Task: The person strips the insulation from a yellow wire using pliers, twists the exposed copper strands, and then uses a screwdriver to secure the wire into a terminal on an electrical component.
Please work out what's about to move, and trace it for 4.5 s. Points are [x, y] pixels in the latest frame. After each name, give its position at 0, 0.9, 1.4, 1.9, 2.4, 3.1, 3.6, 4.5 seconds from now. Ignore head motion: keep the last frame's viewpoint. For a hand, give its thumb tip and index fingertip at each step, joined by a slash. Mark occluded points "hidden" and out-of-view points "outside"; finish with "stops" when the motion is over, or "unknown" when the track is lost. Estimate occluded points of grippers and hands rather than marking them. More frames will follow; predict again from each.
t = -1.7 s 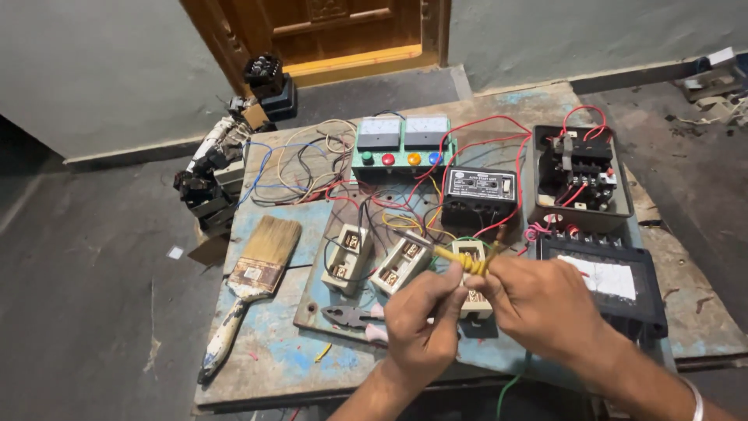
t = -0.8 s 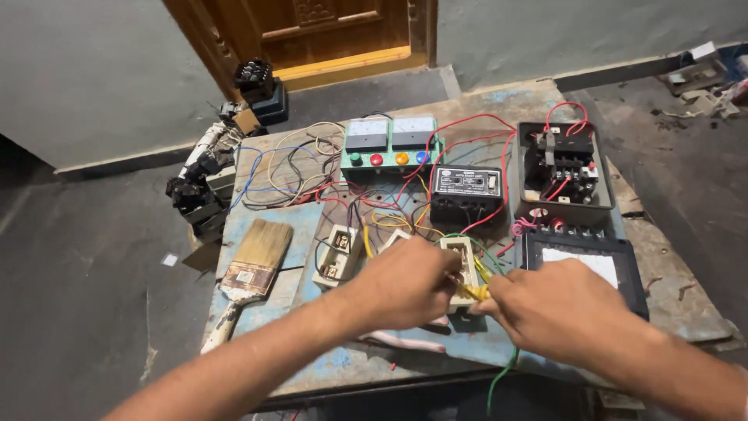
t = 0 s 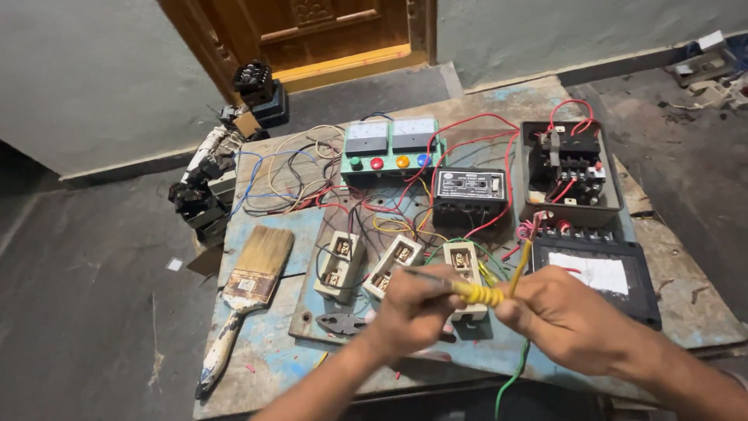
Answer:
coiled yellow wire: [484, 295] [456, 254] [461, 276] [493, 352] [467, 300] [455, 259] [459, 264] [483, 354]
green-handled screwdriver: [500, 299] [473, 258] [480, 279] [505, 369] [484, 329] [489, 260] [480, 266] [499, 368]
left hand: [463, 296]/[470, 291] [450, 270]/[441, 253] [436, 283]/[433, 280] [474, 344]/[491, 327] [450, 284]/[466, 283] [427, 252]/[446, 249] [444, 272]/[456, 251] [454, 349]/[475, 341]
right hand: [499, 314]/[501, 314] [468, 269]/[485, 265] [474, 289]/[486, 292] [508, 336]/[551, 398] [490, 300]/[481, 359] [466, 270]/[466, 242] [471, 273]/[469, 236] [516, 355]/[451, 317]

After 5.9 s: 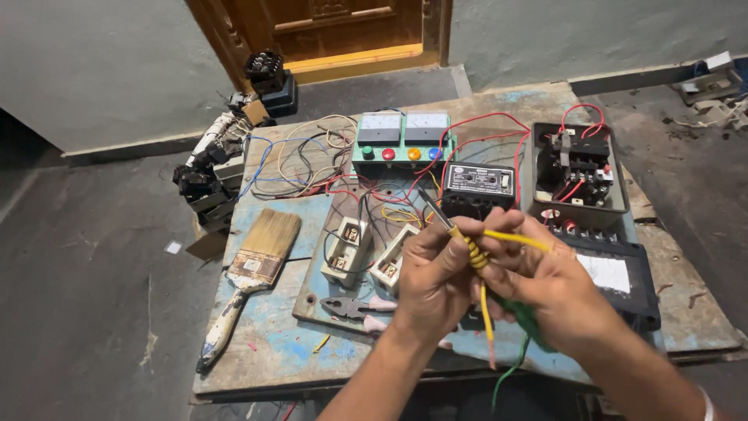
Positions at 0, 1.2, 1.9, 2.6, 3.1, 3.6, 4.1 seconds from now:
coiled yellow wire: [477, 256] [468, 258] [479, 255] [479, 338] [478, 400] [470, 222] [397, 186]
green-handled screwdriver: [497, 287] [461, 290] [458, 265] hidden hidden [499, 225] [505, 237]
left hand: [454, 241]/[479, 228] [449, 233]/[462, 224] [461, 279]/[461, 253] outside [448, 420]/[472, 412] [463, 247]/[405, 202] [400, 187]/[413, 184]
right hand: [482, 261]/[477, 228] [471, 275]/[470, 245] [486, 267]/[461, 271] [482, 357]/[453, 355] [483, 358]/[478, 363] [494, 232]/[499, 237] [508, 255]/[512, 235]

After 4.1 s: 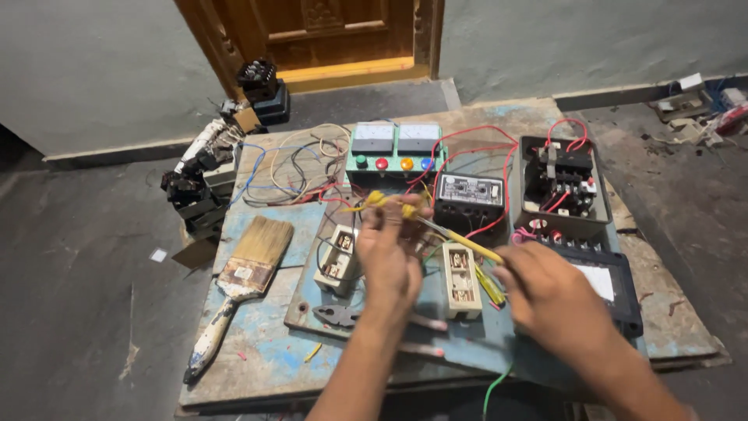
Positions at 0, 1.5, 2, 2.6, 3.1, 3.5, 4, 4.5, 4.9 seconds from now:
coiled yellow wire: [392, 206] [562, 221] [568, 214] [583, 213] [620, 213] [607, 219] [623, 222] [615, 220] [594, 224]
green-handled screwdriver: [498, 258] hidden [642, 287] stops
left hand: [394, 207]/[407, 204] [560, 233]/[557, 216] [552, 229]/[543, 204] [547, 231]/[539, 223] [580, 184]/[571, 177] [573, 182]/[573, 177] [546, 235]/[569, 234] [550, 234]/[552, 226] [541, 188]/[540, 183]
right hand: [499, 274]/[502, 255] [617, 257]/[621, 228] [610, 215]/[602, 205] [617, 194]/[604, 177] [619, 184]/[607, 174] [598, 190]/[593, 187] [615, 194]/[605, 190] [603, 190]/[607, 185] [613, 238]/[600, 226]

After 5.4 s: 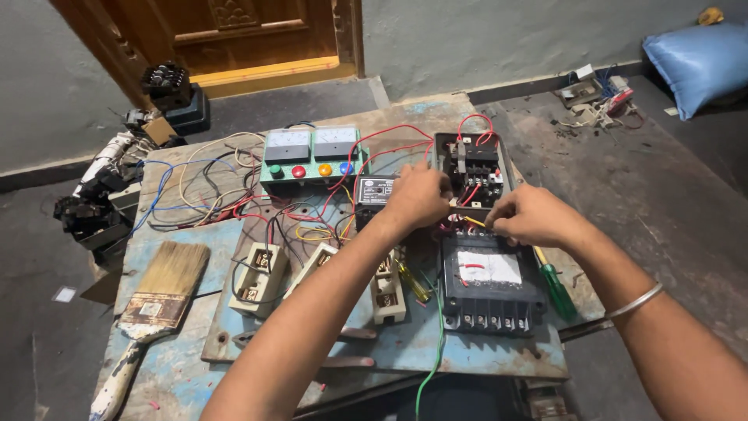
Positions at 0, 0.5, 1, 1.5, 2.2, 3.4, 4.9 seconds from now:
left hand: [445, 200]/[448, 193] [453, 212]/[451, 198] [452, 209]/[449, 204] [448, 203]/[444, 205] [447, 201]/[447, 192] [473, 182]/[467, 164] [496, 176]/[489, 167]
right hand: [499, 227]/[490, 227] [480, 221]/[478, 225] [472, 226]/[475, 216] [466, 229]/[479, 216] [490, 230]/[484, 217] [510, 226]/[514, 214] [507, 227]/[500, 217]

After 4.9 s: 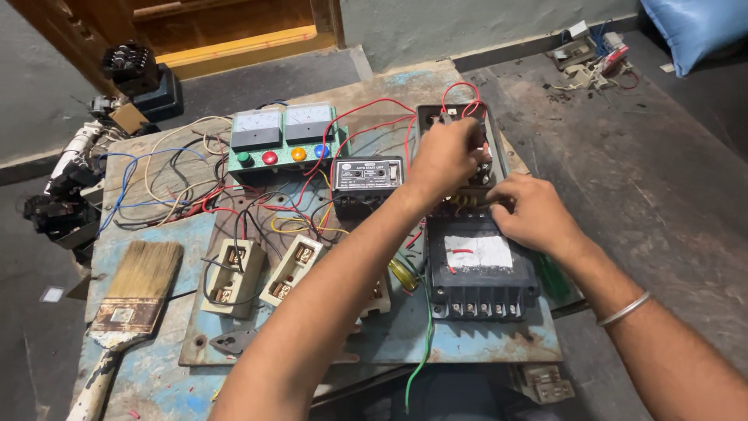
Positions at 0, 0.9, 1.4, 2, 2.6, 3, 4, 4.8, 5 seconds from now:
coiled yellow wire: [470, 200] [475, 204] [478, 205] [483, 211] stops
green-handled screwdriver: [542, 262] [542, 262] [542, 262] [542, 262] [539, 251] [541, 256] [622, 155] [507, 67] [492, 67]
left hand: [485, 154]/[477, 144] [467, 164]/[468, 164] [468, 165]/[463, 166] [466, 171]/[456, 173] stops
right hand: [498, 208]/[491, 197] [496, 206]/[490, 198] [497, 206]/[494, 196] [504, 198]/[504, 188] [534, 263]/[540, 243] [540, 267]/[540, 248] [632, 155]/[656, 137] [522, 47]/[543, 26] [511, 52]/[530, 32]

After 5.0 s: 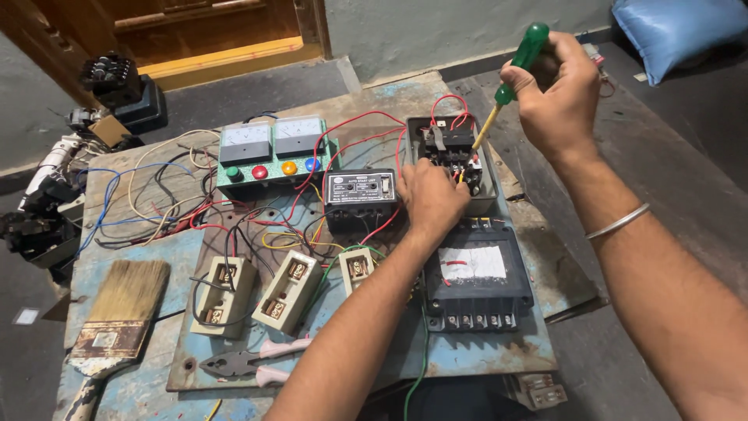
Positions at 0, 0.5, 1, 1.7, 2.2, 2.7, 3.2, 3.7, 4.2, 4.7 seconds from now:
green-handled screwdriver: [504, 96] [501, 96] [496, 101] [487, 89] [491, 91] [490, 88] [491, 83] [477, 84] [487, 91] [491, 92]
right hand: [505, 67]/[524, 48] [504, 65]/[523, 45] [498, 76]/[514, 55] [509, 4]/[501, 59] outside/[502, 29] [546, 2]/[507, 14] outside/[508, 9] [502, 7]/[475, 0] [523, 2]/[493, 22] [538, 1]/[500, 16]

